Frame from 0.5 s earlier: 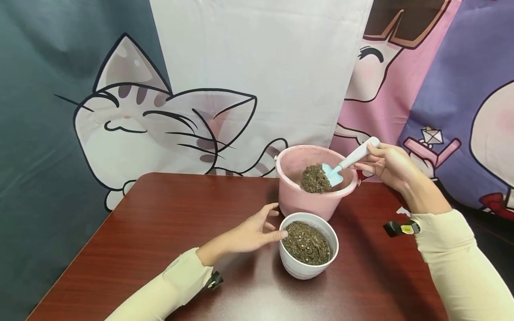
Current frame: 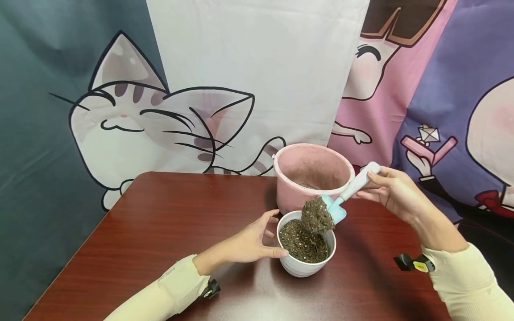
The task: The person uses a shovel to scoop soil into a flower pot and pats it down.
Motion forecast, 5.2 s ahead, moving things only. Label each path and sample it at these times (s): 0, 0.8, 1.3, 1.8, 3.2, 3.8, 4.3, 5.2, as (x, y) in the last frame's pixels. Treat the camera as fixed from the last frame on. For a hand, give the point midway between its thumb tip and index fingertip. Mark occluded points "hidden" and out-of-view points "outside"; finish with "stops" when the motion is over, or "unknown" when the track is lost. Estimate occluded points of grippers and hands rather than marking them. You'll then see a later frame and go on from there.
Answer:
light blue shovel: (342, 198) (338, 210) (326, 212) (321, 211) (325, 151) (312, 162) (312, 169) (315, 173)
left hand: (283, 231) (287, 235) (286, 236) (286, 235) (284, 172) stops
right hand: (364, 173) (349, 186) (334, 188) (327, 188) (336, 126) (313, 144) (311, 155) (313, 158)

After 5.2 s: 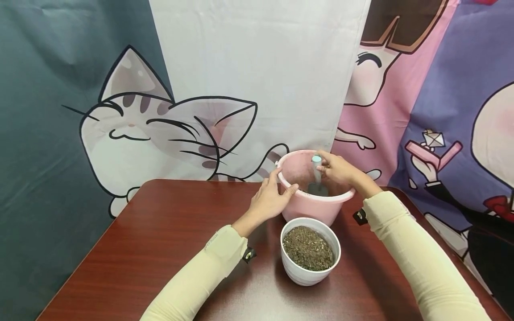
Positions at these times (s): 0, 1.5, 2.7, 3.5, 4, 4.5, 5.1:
light blue shovel: (318, 178) (309, 182) (315, 171) (334, 167) (348, 179) (342, 212) (345, 212)
left hand: (289, 175) (289, 176) (288, 176) (283, 226) (287, 235) stops
right hand: (315, 164) (311, 170) (334, 152) (359, 150) (376, 160) (366, 187) (362, 188)

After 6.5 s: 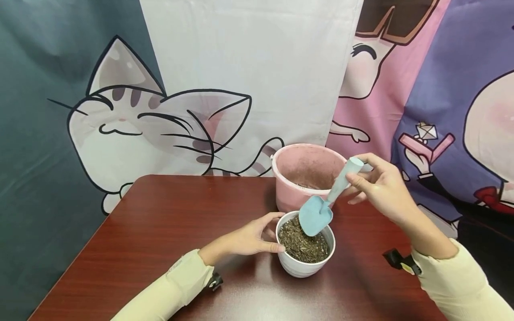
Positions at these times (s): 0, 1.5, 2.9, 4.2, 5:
light blue shovel: (329, 200) (322, 147) (308, 170) (298, 174) (303, 173)
left hand: (286, 234) (278, 176) (282, 170) stops
right hand: (342, 176) (341, 122) (312, 151) (299, 162) (314, 156)

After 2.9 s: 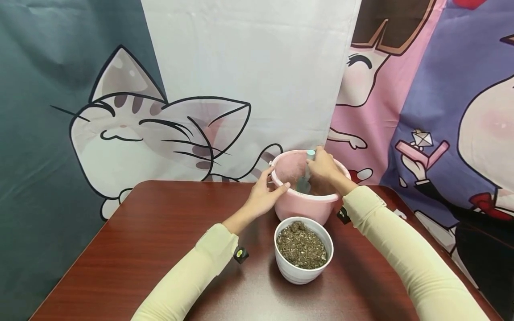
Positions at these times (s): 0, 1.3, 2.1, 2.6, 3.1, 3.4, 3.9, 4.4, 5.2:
light blue shovel: (306, 176) (297, 179) (301, 178) (305, 173) (309, 170) (316, 166) (333, 163) (334, 189) (332, 204)
left hand: (280, 175) (280, 175) (280, 174) (281, 174) (277, 176) (276, 192) (280, 224) (281, 237) (284, 241)
right hand: (310, 157) (298, 168) (312, 161) (320, 154) (327, 152) (335, 147) (357, 144) (357, 168) (350, 183)

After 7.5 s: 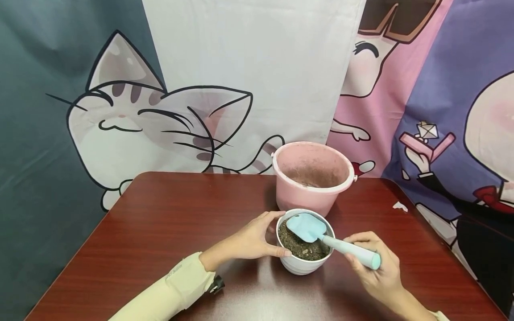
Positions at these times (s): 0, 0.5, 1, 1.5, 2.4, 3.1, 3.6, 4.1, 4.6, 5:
light blue shovel: (328, 241) (327, 243) (332, 247) (332, 247) (329, 244) (332, 244) (331, 252) (335, 242) (368, 208) (366, 171)
left hand: (288, 233) (293, 238) (292, 242) (285, 236) (292, 249) (282, 235) (291, 244) (293, 242) (282, 229) (281, 229)
right hand: (351, 250) (345, 258) (352, 262) (354, 264) (351, 255) (354, 257) (355, 265) (359, 248) (402, 205) (396, 165)

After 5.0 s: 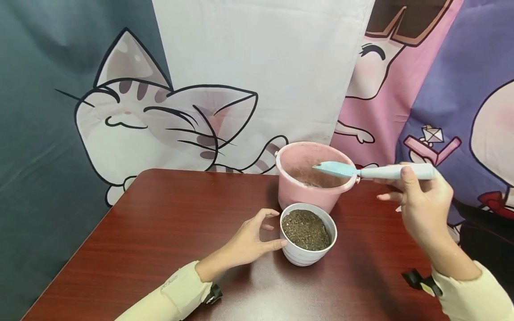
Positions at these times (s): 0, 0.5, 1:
light blue shovel: (371, 173) (329, 160) hidden
right hand: (401, 168) (345, 150) unknown

